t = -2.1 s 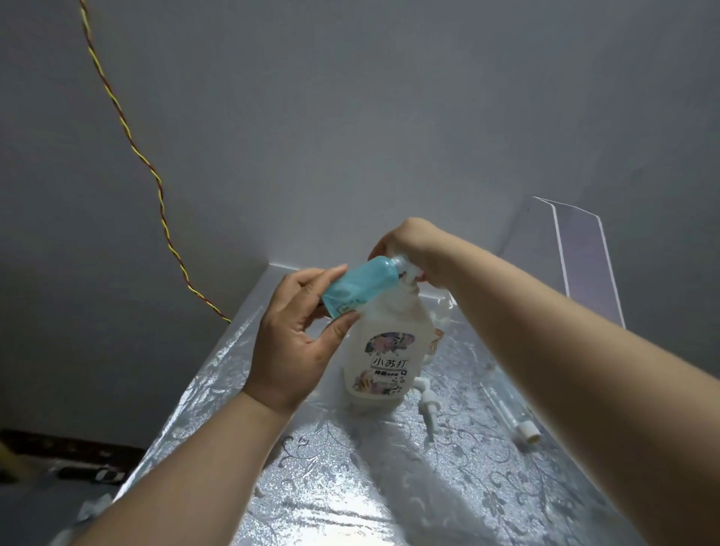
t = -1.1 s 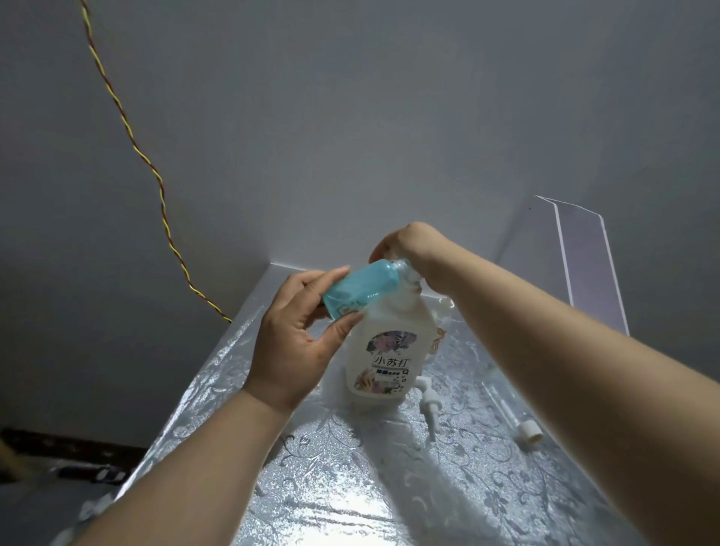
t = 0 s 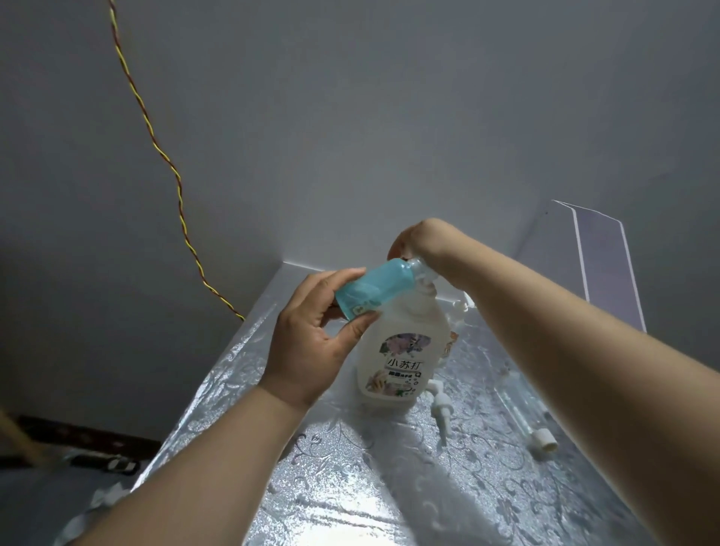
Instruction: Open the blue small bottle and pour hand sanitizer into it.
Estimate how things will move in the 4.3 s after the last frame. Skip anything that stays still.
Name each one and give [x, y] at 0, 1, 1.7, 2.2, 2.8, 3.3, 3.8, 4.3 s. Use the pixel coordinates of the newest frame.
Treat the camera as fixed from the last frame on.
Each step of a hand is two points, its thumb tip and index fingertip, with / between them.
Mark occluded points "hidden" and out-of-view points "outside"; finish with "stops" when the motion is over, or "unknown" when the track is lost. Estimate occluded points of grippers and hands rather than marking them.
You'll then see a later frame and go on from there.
right hand: [409, 258]/[393, 260] [397, 262]/[392, 258] [399, 260]/[391, 256] [399, 258]/[387, 264] [393, 243]/[387, 261] [382, 236]/[386, 255] [392, 238]/[391, 256] [396, 247]/[391, 259]

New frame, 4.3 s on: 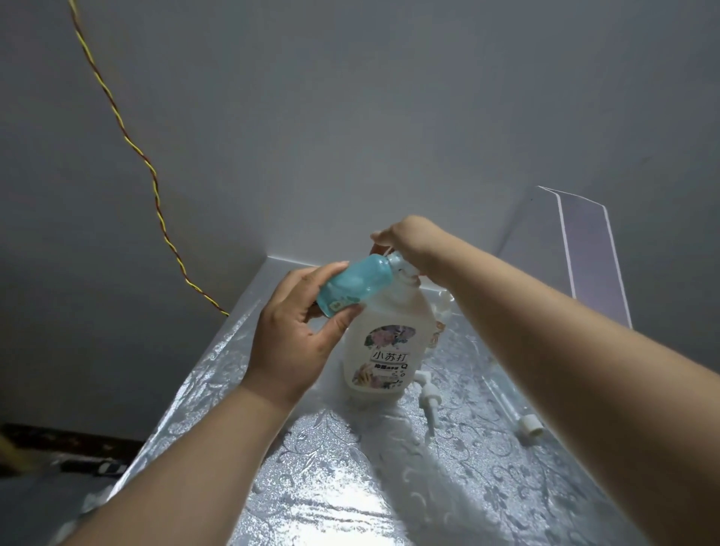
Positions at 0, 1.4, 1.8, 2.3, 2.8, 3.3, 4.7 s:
right hand: [379, 238]/[375, 250] [382, 224]/[379, 241] [372, 237]/[374, 248] [373, 231]/[375, 246] [369, 218]/[373, 245] [371, 231]/[373, 248] [365, 220]/[370, 244]

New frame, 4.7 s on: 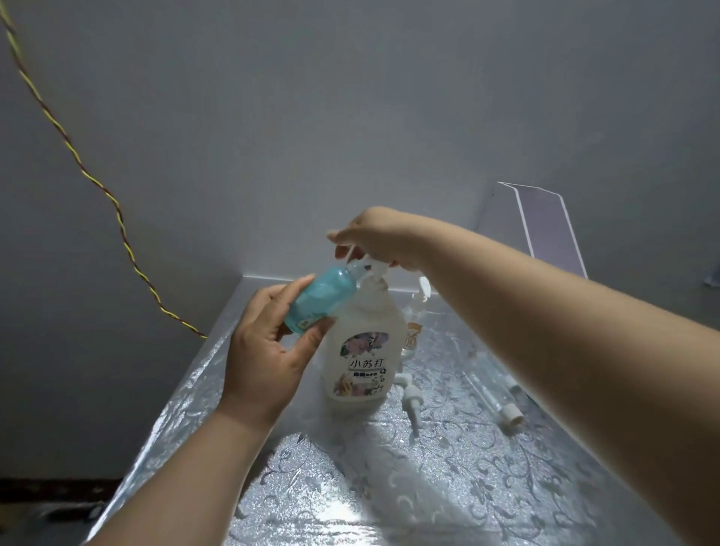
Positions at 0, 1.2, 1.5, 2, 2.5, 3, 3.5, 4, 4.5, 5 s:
left hand: [327, 319]/[307, 272] [335, 323]/[314, 285] [336, 323]/[315, 286] [338, 323]/[318, 285] [336, 327]/[312, 292] stops
right hand: [328, 232]/[338, 255] [344, 241]/[350, 258] [331, 239]/[339, 259] [324, 231]/[338, 254] [323, 227]/[340, 253] [334, 234]/[340, 258] [331, 238]/[343, 264] [329, 232]/[340, 255] [325, 229]/[339, 250] [332, 242]/[342, 261]

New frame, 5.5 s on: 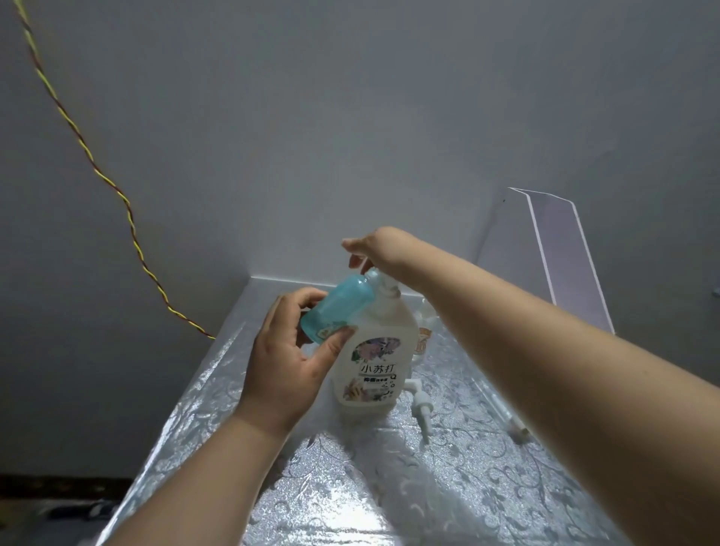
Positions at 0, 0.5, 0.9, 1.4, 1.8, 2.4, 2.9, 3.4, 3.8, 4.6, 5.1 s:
left hand: [350, 330]/[327, 298] [349, 325]/[326, 299] [351, 328]/[329, 300] [351, 330]/[329, 304] [350, 325]/[329, 297] [352, 328]/[331, 300] [352, 328]/[331, 301] [355, 331]/[335, 304] [351, 329]/[333, 304] [357, 338]/[334, 313] [354, 344]/[333, 317]
right hand: [342, 240]/[352, 267] [342, 234]/[352, 254] [345, 235]/[350, 252] [335, 243]/[351, 275] [332, 228]/[352, 257] [339, 229]/[345, 244] [338, 237]/[354, 266] [343, 250]/[354, 273] [357, 197]/[353, 242] [428, 280]/[423, 279] [424, 279]/[411, 271]

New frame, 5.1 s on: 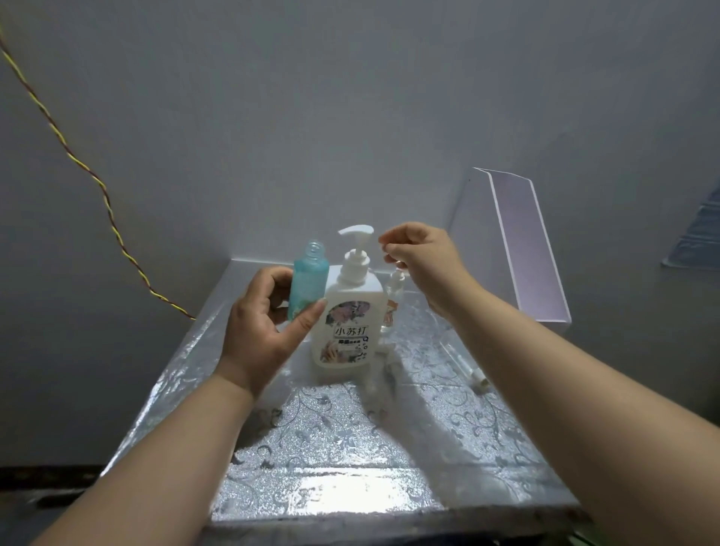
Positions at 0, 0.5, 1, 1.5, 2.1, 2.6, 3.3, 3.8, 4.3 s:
small blue bottle: [308, 284] [314, 294] [319, 298] [315, 297] [316, 298] [317, 297] [319, 296] stops
small white pump cap: [386, 360] [392, 367] [417, 267] [358, 212] [339, 246] [338, 239] [338, 244] stops
left hand: [325, 304]/[307, 283] [326, 308]/[309, 288] [337, 318]/[317, 295] [335, 315]/[320, 297] [336, 313]/[323, 294] [337, 311]/[326, 293] [334, 311]/[330, 291] stops
right hand: [391, 249]/[378, 242] [389, 356]/[403, 361] [408, 265]/[414, 269] [360, 213]/[372, 206] [325, 265]/[343, 252] [330, 251]/[340, 249] [324, 256]/[338, 253] [343, 257]/[337, 249] [329, 268]/[348, 264]

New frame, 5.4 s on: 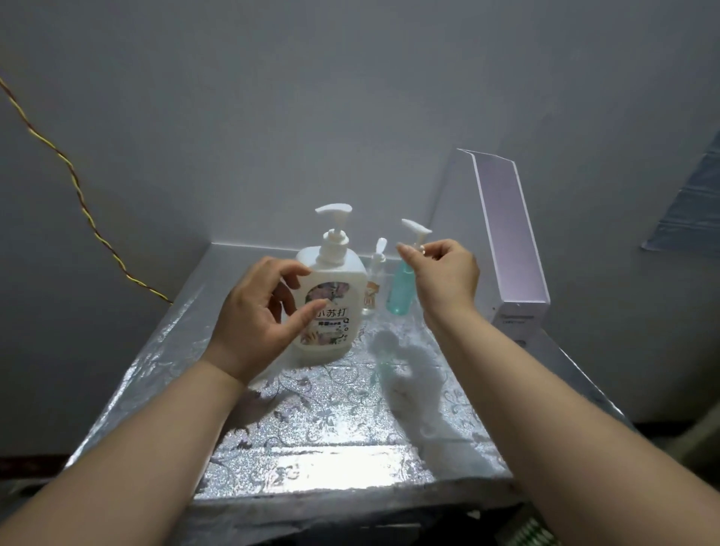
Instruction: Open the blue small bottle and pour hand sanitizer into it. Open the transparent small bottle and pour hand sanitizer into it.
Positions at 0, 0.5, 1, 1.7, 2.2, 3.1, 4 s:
small blue bottle: [403, 286] [395, 299] [403, 296] stops
small white pump cap: [416, 236] [405, 255] [412, 255] stops
small transparent bottle: hidden hidden hidden [403, 338] [324, 301] [318, 289] [295, 280]
white screw cap: hidden hidden hidden [420, 358] [363, 287] [353, 272] [372, 351]
left hand: [323, 303]/[309, 274] [322, 302]/[310, 276] [327, 308]/[315, 289] [346, 339]/[330, 288] [335, 313]/[324, 277] [313, 292]/[313, 268] [297, 279]/[296, 254]
right hand: [398, 240]/[417, 254] [395, 258]/[406, 265] [423, 281]/[433, 282] [365, 336]/[382, 341] [341, 262]/[355, 287] [340, 277]/[340, 268] [378, 347]/[366, 338]

